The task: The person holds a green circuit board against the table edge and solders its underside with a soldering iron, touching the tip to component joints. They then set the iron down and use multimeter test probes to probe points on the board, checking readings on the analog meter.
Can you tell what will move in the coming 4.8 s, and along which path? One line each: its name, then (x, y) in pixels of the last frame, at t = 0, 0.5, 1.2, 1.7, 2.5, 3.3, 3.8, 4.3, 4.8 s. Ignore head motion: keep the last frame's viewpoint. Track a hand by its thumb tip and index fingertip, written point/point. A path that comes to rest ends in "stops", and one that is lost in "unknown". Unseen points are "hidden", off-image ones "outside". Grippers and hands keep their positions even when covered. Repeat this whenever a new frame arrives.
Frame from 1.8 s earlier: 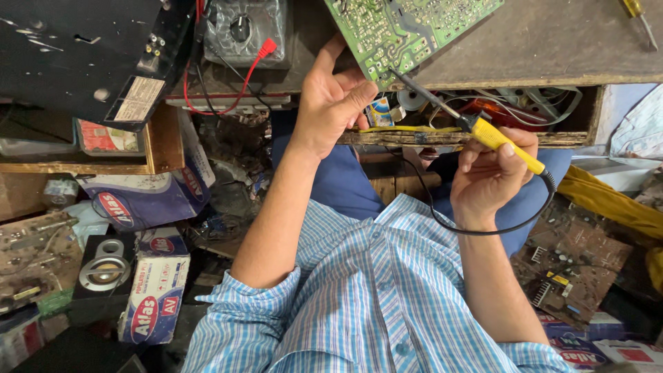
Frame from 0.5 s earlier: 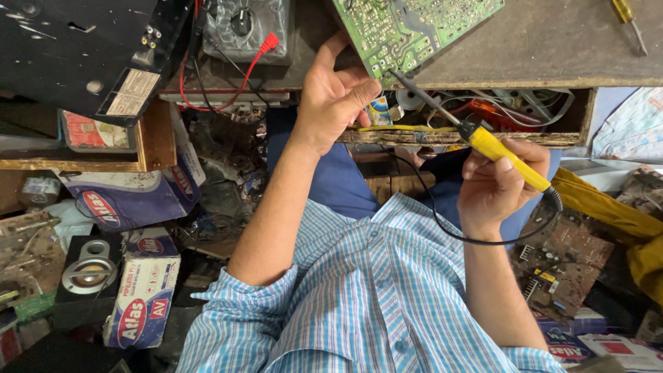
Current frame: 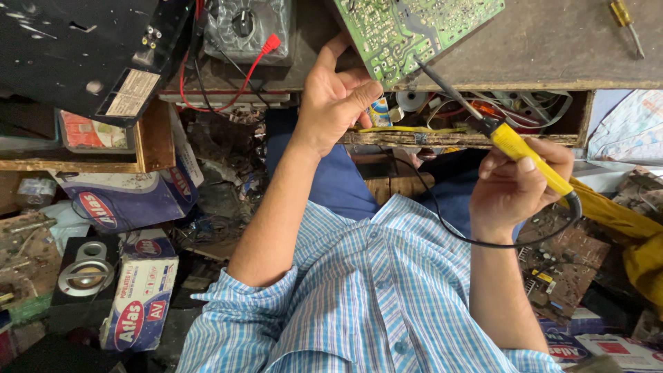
green circuit board: (412, 21) (414, 22) (415, 20) (415, 21) (417, 21) (416, 24) (419, 22) (416, 27) (432, 37)
yellow soldering iron: (503, 136) (493, 132) (491, 141) (446, 165) (495, 148) (504, 146) (487, 149) (476, 158) (542, 176)
left hand: (381, 85)/(357, 30) (382, 85)/(357, 31) (381, 83)/(358, 30) (382, 84)/(358, 30) (384, 85)/(358, 32) (384, 87)/(360, 33) (386, 86)/(360, 32) (384, 88)/(353, 30) (379, 102)/(359, 37)
right hand: (533, 162)/(534, 150) (521, 151)/(519, 140) (518, 164)/(519, 153) (454, 188)/(470, 180) (521, 169)/(521, 158) (529, 164)/(525, 154) (513, 168)/(511, 154) (501, 179)/(503, 162) (573, 204)/(569, 188)

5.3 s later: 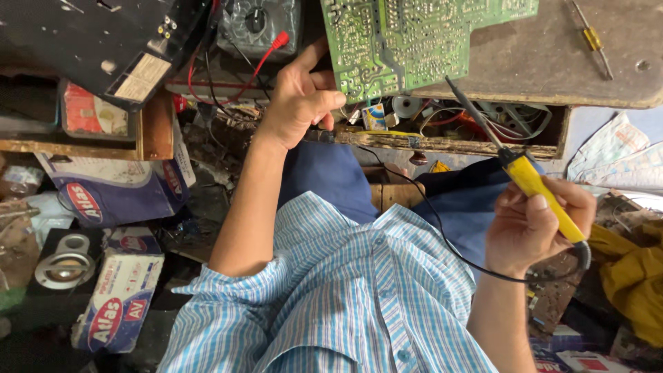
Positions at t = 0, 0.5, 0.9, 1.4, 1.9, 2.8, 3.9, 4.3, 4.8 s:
green circuit board: (412, 31) (398, 31) (398, 33) (398, 32) (398, 34) outside outside outside outside
yellow soldering iron: (520, 171) (461, 153) (449, 138) (449, 138) (460, 137) (558, 125) (476, 21) outside outside
left hand: (341, 99)/(339, 35) (311, 84)/(311, 19) (310, 83)/(308, 18) (308, 82)/(308, 18) (312, 84)/(312, 20) (318, 82)/(330, 12) (313, 62)/outside (311, 70)/outside (316, 89)/(327, 22)
right hand: (546, 199)/(549, 189) (485, 175)/(497, 163) (473, 160)/(481, 152) (471, 159)/(482, 151) (486, 160)/(494, 150) (589, 161)/(605, 149) (504, 38)/(510, 42) (662, 45)/outside (618, 210)/outside

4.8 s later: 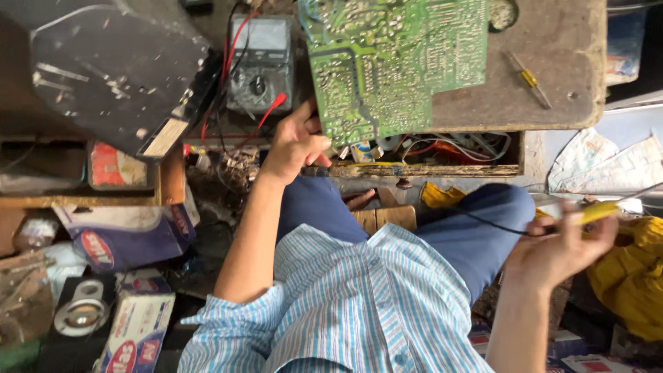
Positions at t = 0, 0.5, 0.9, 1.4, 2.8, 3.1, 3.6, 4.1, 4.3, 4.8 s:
green circuit board: (396, 60) (394, 71) (388, 73) (399, 72) stops
test probe with red lead: hidden (251, 8) (251, 8) (251, 8) hidden hidden hidden (351, 213) (416, 249) (422, 262)
test probe with black lead: hidden (237, 4) (237, 4) hidden hidden hidden hidden (340, 216) (406, 251) (412, 266)
left hand: (325, 142)/(329, 92) (313, 147)/(324, 102) (301, 144)/(306, 99) (268, 158)/(274, 138) (310, 175)/(289, 192) (258, 95)/(235, 99) (213, 10)/(208, 4) (322, 209)/(308, 198) (378, 260)/(377, 254) (381, 283)/(383, 274)
right hand: (567, 216)/(602, 220) (410, 156)/(411, 152) (365, 126)/(364, 125) (375, 146)/(374, 145) (474, 137)/(474, 162) (469, 135)/(468, 161) (469, 134)/(469, 157) (434, 197)/(406, 201) (447, 190)/(391, 173) (445, 194)/(436, 153)

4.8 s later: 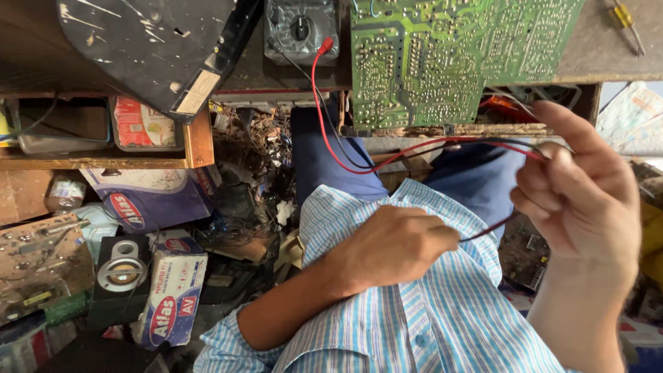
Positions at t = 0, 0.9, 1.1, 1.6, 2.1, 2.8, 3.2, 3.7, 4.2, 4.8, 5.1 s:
test probe with red lead: (487, 230) (484, 162) (546, 121) (605, 77) (424, 51) (387, 52) (394, 71) (459, 70) (424, 83) (418, 99) (435, 120)
test probe with black lead: (479, 235) (477, 159) (541, 120) (613, 45) (400, 19) (379, 49) (380, 68) (340, 47) (341, 70) (367, 132) (365, 130)
left hand: (452, 253)/(453, 243) (294, 145)/(323, 157) (333, 200)/(344, 178) (344, 59)/outside (351, 50)/outside (375, 51)/(367, 2) (359, 59)/(370, 9) (357, 31)/(332, 9) (349, 52)/(334, 24) (389, 119)/(373, 106) (377, 120)/(361, 102)
right hand: (563, 161)/(546, 111) (496, 173)/(484, 154) (567, 143)/(537, 116) (575, 108)/(558, 94) (419, 42)/(417, 43) (375, 32)/(385, 4) (386, 56)/(387, 26) (456, 49)/(477, 52) (419, 75)/(434, 76) (408, 101)/(411, 93) (430, 122)/(438, 119)

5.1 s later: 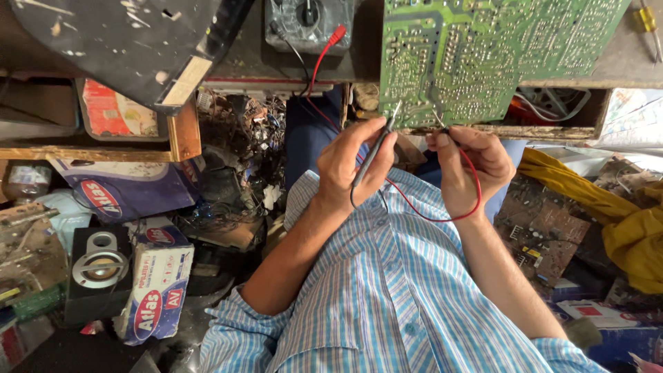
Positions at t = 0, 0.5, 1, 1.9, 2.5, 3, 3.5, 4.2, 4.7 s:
test probe with red lead: (445, 131) (446, 128) (441, 129) (433, 128) (465, 122) (455, 112) (453, 110) (475, 114) (446, 128)
test probe with black lead: (377, 145) (387, 147) (395, 144) (394, 144) (403, 145) (404, 144) (405, 142) (397, 146) (398, 147)
left hand: (393, 138)/(378, 119) (406, 139)/(396, 123) (409, 138)/(403, 122) (410, 139)/(406, 119) (417, 141)/(415, 123) (416, 139)/(415, 122) (416, 136)/(415, 117) (413, 138)/(406, 123) (414, 140)/(408, 124)
right hand: (445, 138)/(453, 136) (443, 133)/(455, 128) (436, 128)/(445, 133) (425, 130)/(435, 134) (462, 122)/(471, 116) (450, 116)/(456, 104) (451, 113)/(448, 101) (470, 115)/(479, 110) (443, 130)/(451, 134)

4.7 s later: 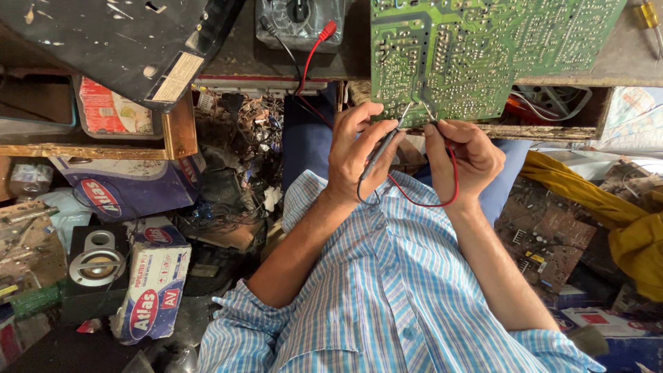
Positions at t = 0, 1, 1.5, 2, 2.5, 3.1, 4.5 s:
test probe with red lead: (435, 124) (424, 126) (423, 126) (422, 129) (425, 129) (452, 123) (465, 144)
test probe with black lead: (384, 143) (381, 145) (377, 145) (381, 150) (382, 148) (412, 145) (420, 178)
left hand: (401, 136)/(392, 119) (401, 135)/(390, 120) (399, 134)/(387, 120) (400, 141)/(390, 126) (402, 140)/(390, 124) (433, 139)/(423, 122) (442, 175)/(434, 155)
right hand: (432, 126)/(440, 131) (419, 128)/(427, 136) (417, 128)/(427, 133) (417, 132)/(425, 137) (418, 131)/(426, 139) (445, 124)/(449, 125) (463, 146)/(465, 138)

